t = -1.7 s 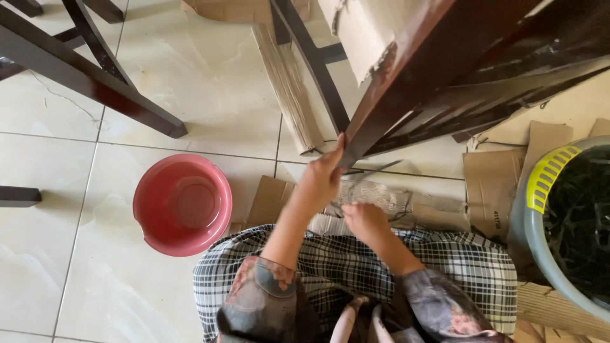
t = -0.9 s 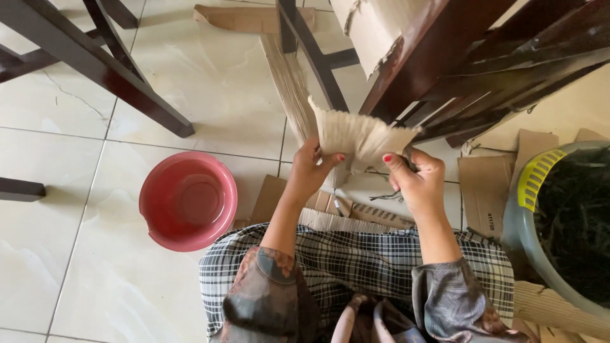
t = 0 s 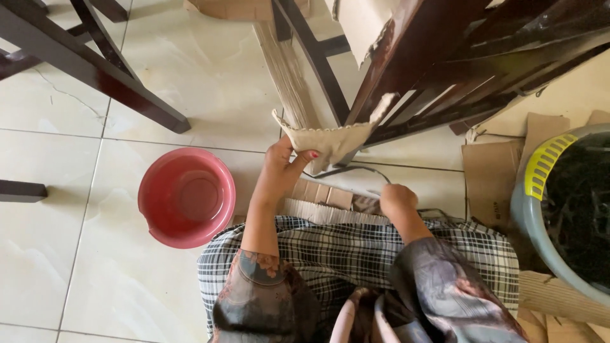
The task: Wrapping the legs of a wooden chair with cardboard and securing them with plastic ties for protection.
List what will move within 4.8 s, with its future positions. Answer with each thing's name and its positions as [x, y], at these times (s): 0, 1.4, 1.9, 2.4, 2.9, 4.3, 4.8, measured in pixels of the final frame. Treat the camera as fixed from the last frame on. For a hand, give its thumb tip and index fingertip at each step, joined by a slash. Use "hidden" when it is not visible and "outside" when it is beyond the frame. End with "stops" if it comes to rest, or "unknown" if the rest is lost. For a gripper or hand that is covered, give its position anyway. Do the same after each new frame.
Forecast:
torn corrugated cardboard sheet: [332, 143] [342, 143] [356, 151] [354, 124] stops
gray plastic tie strip: [379, 174] [369, 173] [367, 166] [379, 165] [367, 176] [403, 169] [395, 190]
left hand: [318, 152]/[316, 145] [330, 147]/[328, 142] [341, 152]/[337, 139] [342, 141]/[301, 105] [347, 150]/[309, 121] [351, 159]/[332, 152] [386, 191]/[379, 191]
right hand: [386, 199]/[386, 205] [353, 170]/[355, 167] [358, 166]/[358, 165] [372, 169]/[377, 158] [356, 191]/[356, 189] [401, 179]/[398, 187] [396, 219]/[403, 171]

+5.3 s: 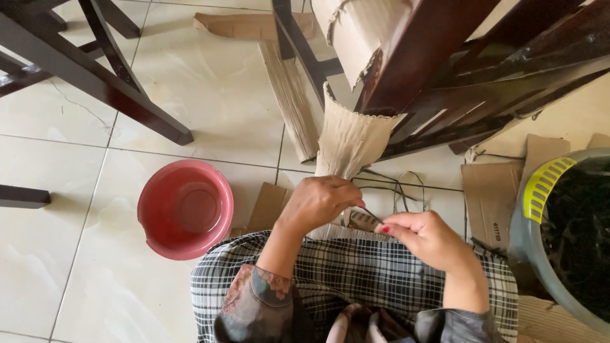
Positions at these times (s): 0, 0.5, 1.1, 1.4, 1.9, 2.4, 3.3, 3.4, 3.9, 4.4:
torn corrugated cardboard sheet: [352, 141] [352, 141] [352, 141] [352, 138] [372, 153] [333, 172] [367, 187] [367, 188] [366, 202] [369, 209]
gray plastic tie strip: [372, 215] [431, 199] [449, 177] [453, 166] [448, 144] [413, 130] [404, 131] [402, 137] [394, 138] [386, 145]
left hand: [364, 202]/[359, 199] [328, 170]/[328, 176] [336, 168]/[335, 174] [351, 165]/[325, 146] [364, 175]/[330, 136] [340, 186]/[321, 160] [357, 203]/[343, 154] [357, 209]/[345, 158] [355, 216]/[349, 172] [356, 221]/[352, 173]
right hand: [390, 229]/[378, 230] [469, 223]/[454, 221] [499, 213]/[498, 204] [484, 202]/[481, 194] [460, 160]/[450, 155] [421, 143]/[416, 155] [412, 138]/[416, 139] [409, 148]/[413, 148] [398, 153]/[401, 152] [392, 153]/[396, 148]

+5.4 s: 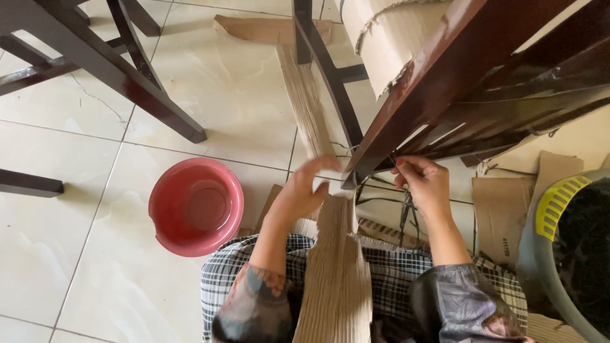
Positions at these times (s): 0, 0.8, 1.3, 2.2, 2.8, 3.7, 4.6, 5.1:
torn corrugated cardboard sheet: [335, 276] [335, 276] [338, 278] [374, 152] [375, 154] [385, 156] [394, 136] [396, 134]
gray plastic tie strip: [389, 158] [384, 163] [387, 163] [402, 182] [392, 180] [412, 172] [377, 138] [426, 179]
left hand: [325, 185]/[342, 163] [328, 173]/[328, 152] [313, 191]/[322, 166] [349, 171]/[336, 152] [348, 174]/[337, 142] [366, 163]/[330, 125] [390, 188]/[401, 187] [386, 156]/[400, 150]
right hand: [399, 163]/[396, 160] [394, 182]/[399, 166] [368, 258]/[353, 254] [386, 179]/[411, 175] [396, 181]/[404, 178] [415, 174]/[419, 167] [382, 153]/[389, 145] [396, 151]/[395, 151]

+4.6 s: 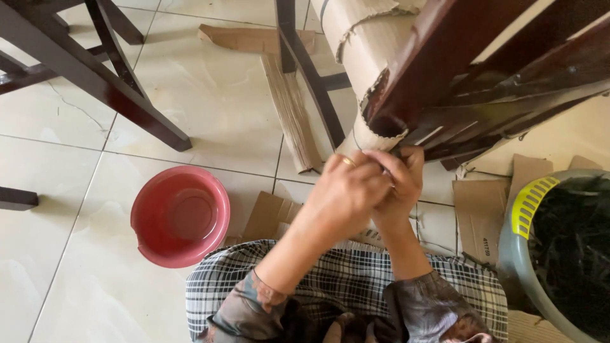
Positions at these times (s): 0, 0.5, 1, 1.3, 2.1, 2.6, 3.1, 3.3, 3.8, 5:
torn corrugated cardboard sheet: [372, 139] [373, 137] [372, 138] [371, 137] [354, 148] stops
gray plastic tie strip: [358, 143] [405, 181] [397, 161] [399, 153] [383, 156] [366, 147] [369, 147] [364, 145] [363, 151] [367, 141]
left hand: [371, 190]/[382, 189] [367, 160]/[379, 153] [372, 148]/[376, 145] [378, 149]/[385, 145] [379, 152]/[381, 148] [365, 161]/[355, 128] [375, 155]/[353, 145] [369, 150]/[336, 148] [353, 159]/[323, 136] [353, 134]/[346, 131]
right hand: [363, 157]/[370, 149] [376, 155]/[375, 155] [391, 164]/[401, 153] [395, 168]/[390, 170] [380, 159]/[386, 156] [379, 147]/[373, 147] [385, 150]/[379, 153] [378, 151]/[374, 152] [381, 151]/[383, 152] [371, 152]/[376, 160]

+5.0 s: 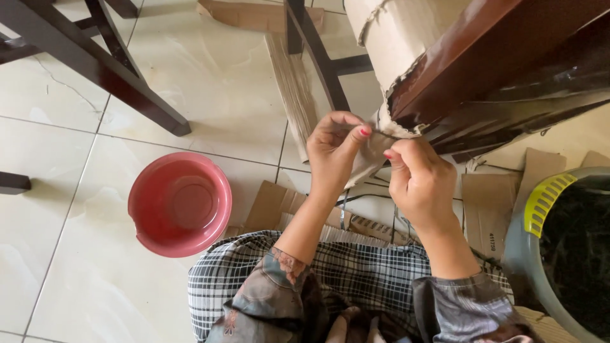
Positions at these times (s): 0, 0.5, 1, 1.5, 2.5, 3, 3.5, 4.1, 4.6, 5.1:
torn corrugated cardboard sheet: [376, 145] [376, 145] [376, 145] [376, 145] [376, 145] [376, 145] [376, 145] [376, 145] [368, 142] [363, 140]
gray plastic tie strip: [383, 133] [383, 139] [369, 125] [362, 119] [372, 130] [375, 131] [374, 136] [380, 144] [381, 123] [381, 123]
left hand: [370, 126]/[361, 122] [376, 137]/[375, 135] [376, 145]/[377, 141] [378, 135]/[357, 111] [368, 141]/[357, 140] [367, 141]/[338, 106] [369, 152]/[343, 106] [366, 125]/[338, 124] [368, 129]/[368, 106] [341, 145]/[344, 120]
right hand: [389, 147]/[393, 155] [392, 164]/[386, 174] [347, 151]/[354, 156] [378, 141]/[379, 143] [384, 138]/[378, 140] [383, 138]/[381, 143] [379, 141]/[380, 145] [395, 151]/[406, 146] [371, 135]/[393, 137] [367, 183]/[376, 175]

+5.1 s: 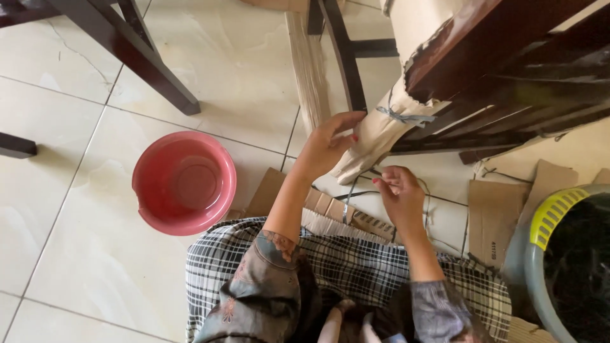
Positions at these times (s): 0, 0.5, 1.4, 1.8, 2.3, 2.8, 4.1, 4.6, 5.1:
gray plastic tie strip: [426, 202] [426, 202] [426, 202] [426, 202] [409, 193] [394, 177] [430, 185] [449, 179] [473, 165]
left hand: [355, 136]/[361, 112] [357, 153]/[360, 117] [373, 160]/[334, 131] [365, 167]/[330, 132] [359, 178]/[331, 142] [361, 198]/[348, 173] [395, 167]/[394, 156] [392, 163]/[388, 152] [372, 148]/[370, 141]
right hand: [376, 179]/[386, 172] [364, 173]/[374, 169] [345, 190]/[355, 196] [366, 203]/[365, 204] [395, 194]/[413, 187] [374, 187]/[375, 186] [410, 196]/[402, 197] [455, 205]/[454, 201] [478, 209]/[477, 206]

